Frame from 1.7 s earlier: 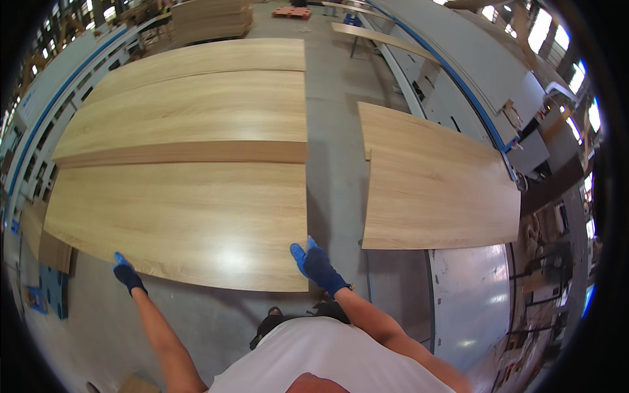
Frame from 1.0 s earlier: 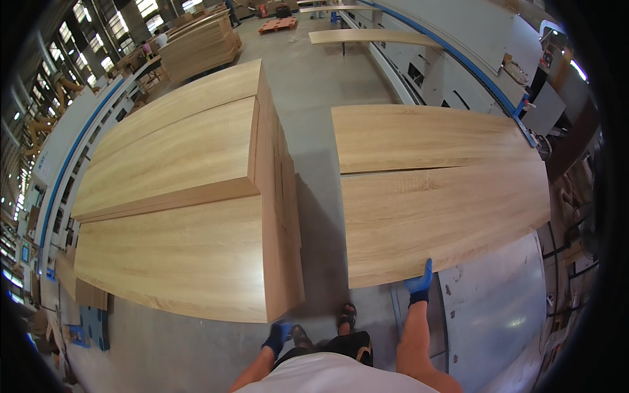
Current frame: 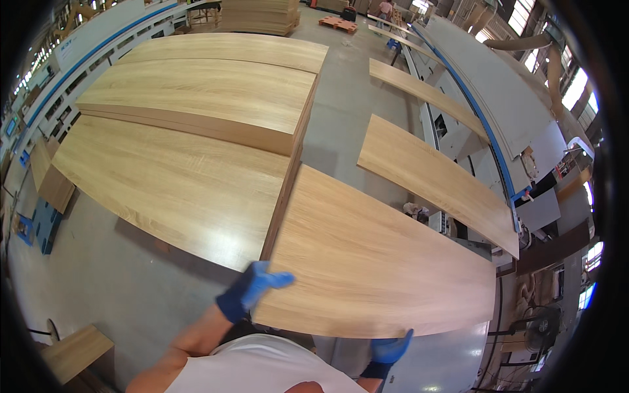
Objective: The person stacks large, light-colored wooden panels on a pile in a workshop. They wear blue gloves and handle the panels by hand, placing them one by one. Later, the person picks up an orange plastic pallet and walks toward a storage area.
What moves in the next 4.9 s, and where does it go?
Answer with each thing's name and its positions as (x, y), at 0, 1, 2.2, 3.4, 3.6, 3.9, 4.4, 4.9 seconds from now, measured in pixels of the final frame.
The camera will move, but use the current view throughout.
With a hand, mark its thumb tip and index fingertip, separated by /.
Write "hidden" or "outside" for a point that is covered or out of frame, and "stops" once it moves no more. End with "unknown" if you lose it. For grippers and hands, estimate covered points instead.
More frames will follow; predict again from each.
light oak wooden panel: (383, 260) (164, 203) (168, 178) (173, 182) (173, 182) (173, 182) hidden hidden
light oak wooden panel: (442, 182) (442, 182) (442, 182) (410, 275) (384, 262) (289, 249) (195, 201) (177, 187)
left hand: (288, 276)/(290, 268) (137, 221)/(122, 225) (100, 191)/(107, 193) (316, 286)/(316, 281) (295, 272)/(296, 268) (148, 221)/(150, 221) (111, 210)/(99, 208) (119, 209)/(106, 211)
right hand: (408, 329)/(401, 317) (373, 276)/(378, 269) (308, 249)/(299, 244) (377, 323)/(367, 311) (415, 331)/(411, 321) (407, 329)/(400, 316) (367, 289)/(368, 280) (348, 268)/(342, 267)

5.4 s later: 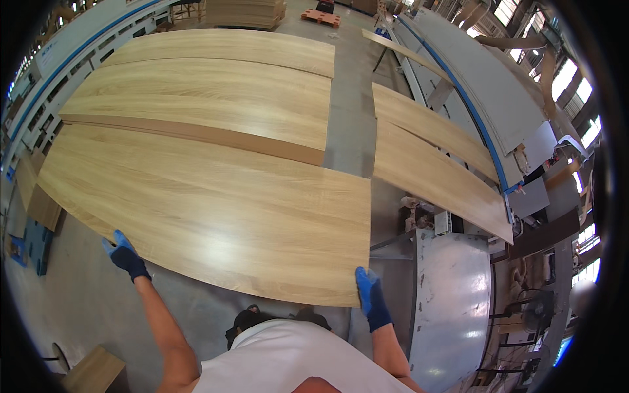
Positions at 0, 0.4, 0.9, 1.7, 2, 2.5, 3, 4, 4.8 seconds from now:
light oak wooden panel: (206, 211) (195, 210) (184, 203) (191, 206) (191, 206) (191, 206) (191, 206) hidden hidden
light oak wooden panel: (442, 182) (442, 182) (442, 182) (439, 255) (433, 275) (421, 264) (268, 270) (176, 209) (175, 206)
light oak wooden panel: (432, 128) (432, 128) (432, 128) (432, 128) (432, 128) (432, 128) (432, 128) (432, 128) (439, 236)
left hand: (115, 231)/(105, 234) (94, 219)/(97, 221) (87, 215)/(92, 219) (312, 301)/(306, 294) (328, 300)/(326, 298) (344, 304)/(340, 300) (82, 247)/(86, 249) (124, 234)/(111, 235) (155, 262)/(162, 256)
right hand: (358, 270)/(351, 270) (316, 268)/(314, 266) (290, 264)/(306, 262) (404, 288)/(395, 279) (382, 313)/(373, 304) (441, 317)/(433, 308) (393, 322)/(383, 310) (305, 261)/(307, 257) (404, 274)/(389, 266)

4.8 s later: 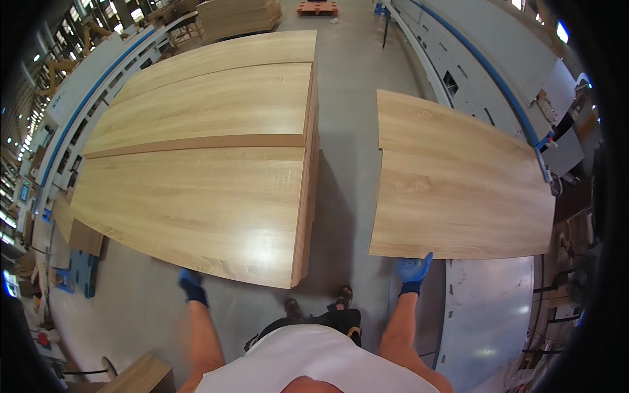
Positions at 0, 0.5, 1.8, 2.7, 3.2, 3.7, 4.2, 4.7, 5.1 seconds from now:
light oak wooden panel: (462, 206) (455, 260) (248, 226) (201, 206) (181, 203) (189, 201) (200, 203) stops
light oak wooden panel: (447, 123) (447, 123) (447, 123) (447, 123) (447, 123) (447, 123) (469, 136) (474, 188) (464, 253)
left hand: (183, 262)/(190, 256) (347, 293)/(346, 288) (80, 224)/(76, 222) (128, 234)/(128, 236) (110, 224)/(117, 235) (123, 236)/(131, 230) (271, 308)/(278, 309) (346, 263)/(348, 261) (376, 295)/(379, 288)
right hand: (431, 254)/(417, 246) (403, 308)/(396, 302) (308, 333)/(294, 329) (365, 254)/(362, 254) (296, 250)/(312, 257) (352, 224)/(341, 223) (429, 150)/(420, 148) (450, 244)/(444, 235) (433, 317)/(430, 307)

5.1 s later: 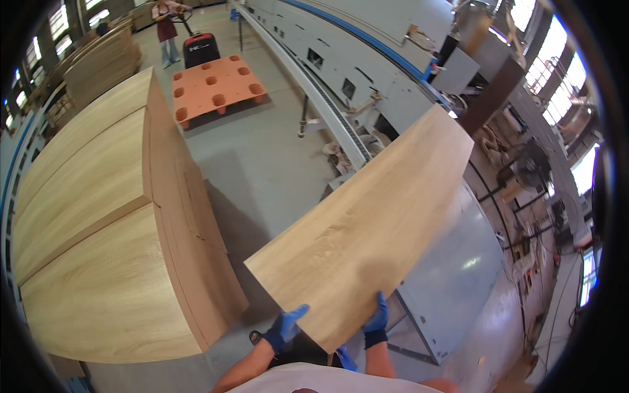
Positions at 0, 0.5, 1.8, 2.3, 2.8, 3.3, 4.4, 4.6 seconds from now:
light oak wooden panel: (369, 231) (346, 287) (113, 321) (100, 309) (100, 303) (105, 302) (123, 96) (123, 96)
left hand: (306, 307)/(307, 297) (297, 319)/(297, 305) (77, 375)/(70, 374) (87, 351)/(84, 354) (81, 346)/(81, 350) (81, 341)/(83, 351) (121, 326)/(106, 322) (172, 253)/(161, 243)
right hand: (381, 294)/(373, 285) (386, 314)/(372, 301) (278, 343)/(263, 334) (194, 289)/(199, 283) (182, 295)/(191, 285) (191, 284)/(194, 275) (363, 214)/(366, 210) (373, 188)/(379, 186)

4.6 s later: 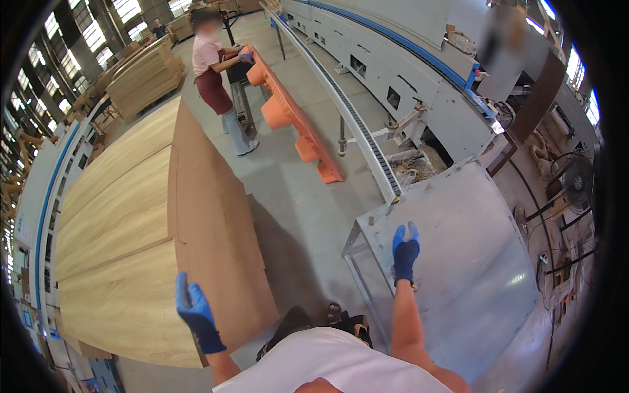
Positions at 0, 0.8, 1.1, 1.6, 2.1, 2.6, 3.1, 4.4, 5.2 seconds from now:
orange plastic pallet: (290, 113) (318, 101) (317, 96) (326, 79) (329, 91) (326, 100) (322, 92) (323, 106) (317, 111)
left hand: (192, 287)/(184, 277) (306, 157)/(315, 159) (309, 161)/(313, 163) (319, 141)/(324, 147) (335, 140)/(339, 146) (346, 135)/(348, 145) (336, 133)/(338, 140) (173, 201)/(154, 197) (157, 194)/(151, 198)
right hand: (403, 228)/(411, 224) (400, 187)/(406, 185) (400, 186)/(406, 184) (400, 188)/(405, 186) (400, 188)/(404, 185) (406, 189)/(407, 188) (385, 157)/(385, 161) (387, 157)/(386, 165) (368, 123)/(372, 113)

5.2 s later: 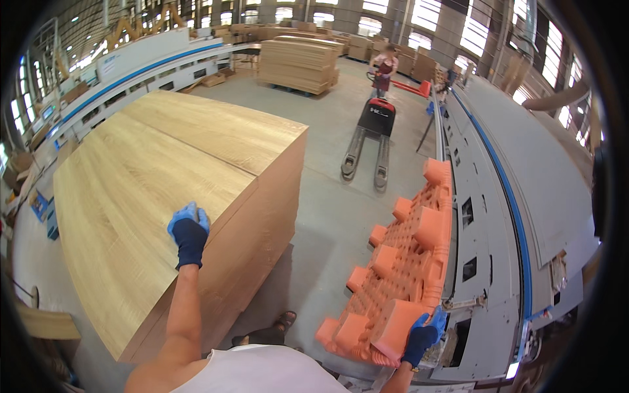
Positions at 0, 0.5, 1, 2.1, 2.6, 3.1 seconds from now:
left hand: (200, 210)/(193, 206) (215, 217)/(198, 202) (217, 218)/(199, 202) (209, 219)/(194, 202) stops

